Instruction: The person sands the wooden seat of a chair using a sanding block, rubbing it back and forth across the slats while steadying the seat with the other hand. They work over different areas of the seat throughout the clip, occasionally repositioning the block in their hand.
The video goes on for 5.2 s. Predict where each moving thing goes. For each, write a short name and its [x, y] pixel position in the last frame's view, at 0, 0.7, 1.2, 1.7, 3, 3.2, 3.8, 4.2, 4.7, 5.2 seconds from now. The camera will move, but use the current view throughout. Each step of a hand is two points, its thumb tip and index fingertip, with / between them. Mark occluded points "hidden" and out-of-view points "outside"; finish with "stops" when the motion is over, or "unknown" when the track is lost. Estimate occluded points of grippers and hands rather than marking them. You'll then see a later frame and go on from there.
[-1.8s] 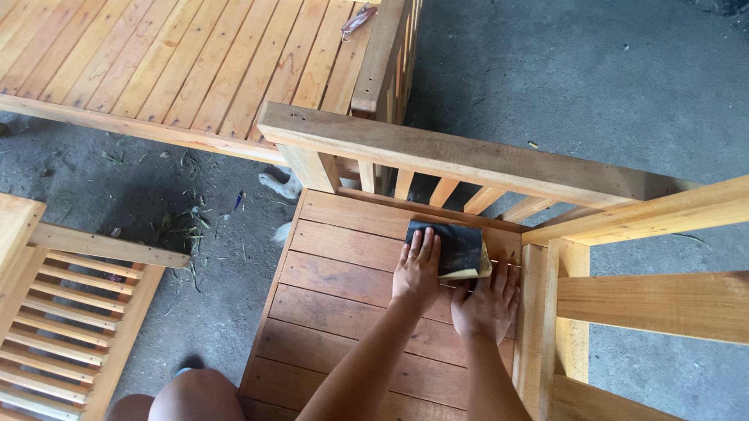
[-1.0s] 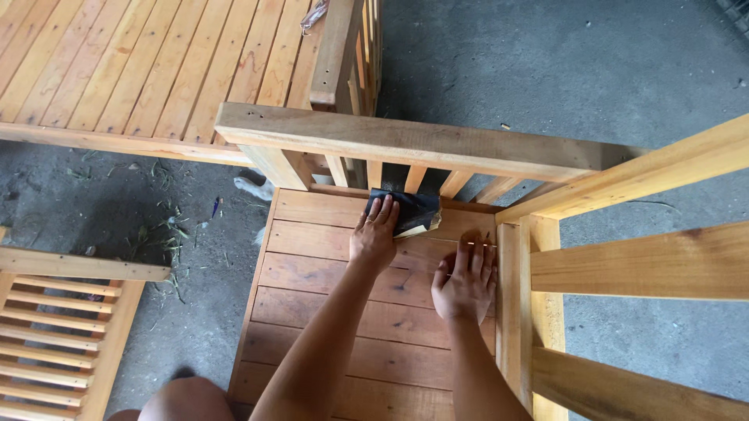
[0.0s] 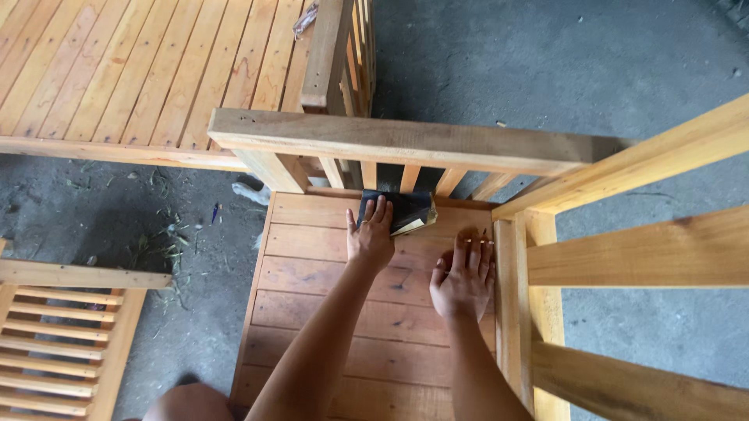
black sanding block: [396, 213] [397, 240] [409, 214] [308, 211] [330, 234] [330, 234] [335, 239] [389, 236] [377, 229] [307, 225]
left hand: [387, 235]/[388, 202] [387, 262]/[390, 225] [398, 237]/[400, 202] [313, 234]/[304, 199] [374, 240]/[344, 201] [371, 229]/[343, 198] [371, 234]/[363, 203] [415, 233]/[426, 210] [416, 224]/[416, 205] [346, 208]/[340, 185]

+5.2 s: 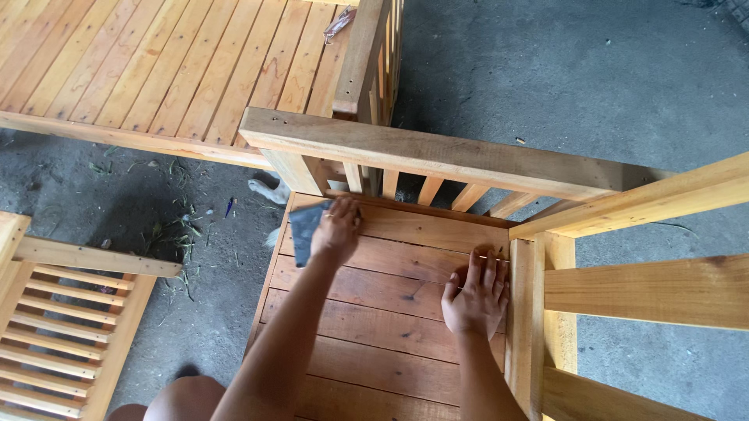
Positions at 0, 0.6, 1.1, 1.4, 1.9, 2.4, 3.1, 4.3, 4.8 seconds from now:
black sanding block: [322, 232] [311, 231] [395, 246] [338, 242] [416, 256] [302, 235] [352, 237] [410, 251] [295, 232]
left hand: [362, 218]/[358, 194] [357, 229]/[336, 195] [436, 263]/[432, 219] [353, 250]/[371, 212] [451, 277]/[451, 239] [344, 233]/[329, 205] [388, 241]/[384, 207] [449, 256]/[441, 228] [328, 224]/[322, 198]

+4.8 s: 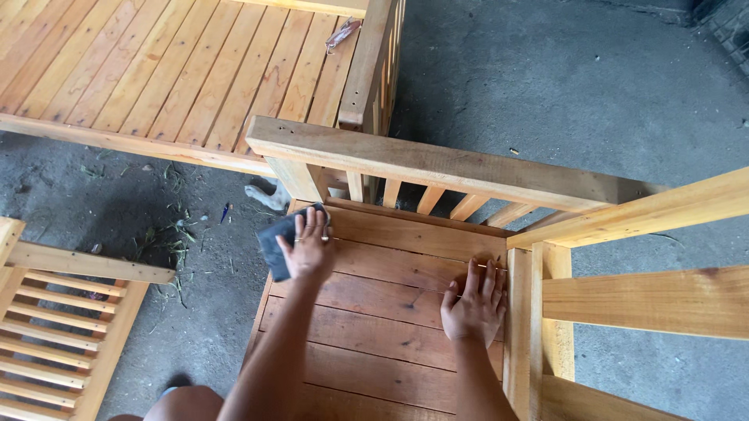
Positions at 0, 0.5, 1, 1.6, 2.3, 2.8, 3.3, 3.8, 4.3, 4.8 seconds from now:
black sanding block: [294, 241] [389, 249] [300, 300] [428, 320] [427, 326] [427, 326] [427, 326] [427, 326] [429, 322] [465, 295]
left hand: [327, 234]/[321, 208] [427, 255]/[424, 229] [340, 291]/[334, 265] [436, 309]/[447, 312] [385, 277]/[381, 243] [391, 279]/[385, 241] stops
right hand: [454, 284]/[475, 259] [455, 281]/[477, 258] [453, 278]/[478, 252] [397, 361]/[436, 297] [437, 269]/[484, 246] [444, 254]/[483, 239] [457, 247]/[462, 225] [459, 246]/[475, 222] [408, 305]/[441, 264] [458, 302]/[483, 275]

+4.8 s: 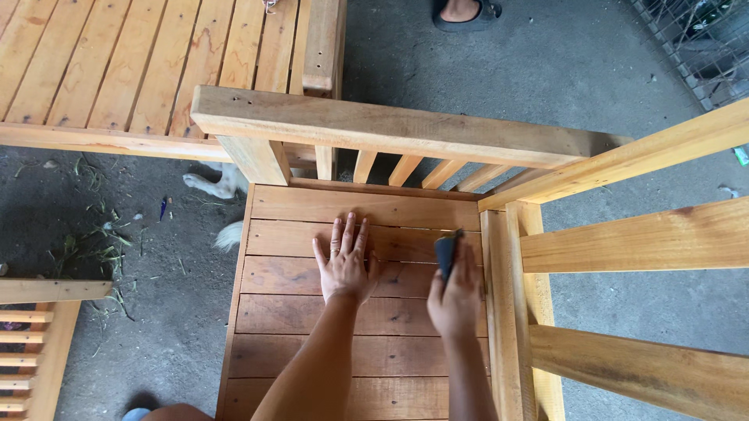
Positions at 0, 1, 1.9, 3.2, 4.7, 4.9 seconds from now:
black sanding block: [449, 262] [420, 224] [424, 226] [435, 222] [408, 234] [445, 232]
right hand: [441, 269]/[462, 240] [395, 231]/[398, 201] [402, 235]/[405, 204] [391, 221]/[393, 206] [397, 232]/[404, 212] [404, 226]/[410, 211]

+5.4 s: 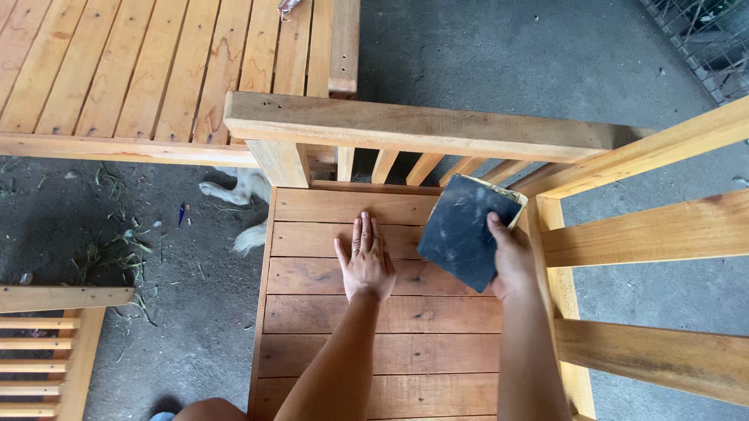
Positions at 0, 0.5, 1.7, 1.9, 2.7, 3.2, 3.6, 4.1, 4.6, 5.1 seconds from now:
black sanding block: [470, 232] [459, 233] [471, 222] [470, 217] [467, 217] [468, 214] [465, 223] [459, 227] [454, 210] [449, 235]
right hand: [490, 220]/[485, 215] [445, 249]/[518, 232] [462, 253]/[483, 214] [461, 247]/[481, 208] [453, 235]/[481, 206] [469, 234]/[482, 204] [461, 242]/[479, 209] [456, 242]/[473, 208] [449, 238]/[470, 208] [446, 242]/[469, 209]

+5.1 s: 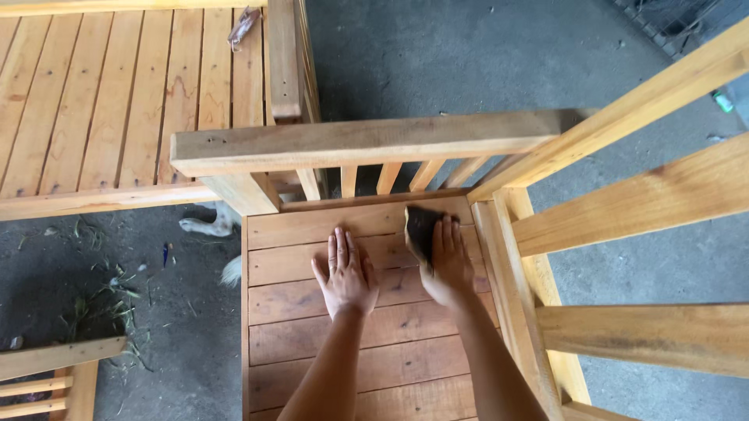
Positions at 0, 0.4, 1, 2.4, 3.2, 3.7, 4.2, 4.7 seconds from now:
black sanding block: [428, 235] [429, 233] [436, 210] [439, 213] [443, 213] [426, 204] [420, 227] [426, 209]
left hand: [366, 260]/[345, 230] [366, 261]/[345, 232] [364, 259]/[345, 229] [302, 287]/[271, 267] [306, 288]/[274, 266] [317, 290]/[298, 259] [329, 290]/[322, 257] [330, 289]/[323, 255]
right hand: [427, 243]/[444, 207] [429, 242]/[443, 207] [443, 237]/[454, 203] [434, 240]/[449, 203] [427, 233]/[444, 200] [425, 230]/[444, 196] [426, 234]/[442, 201] [419, 231]/[444, 203]

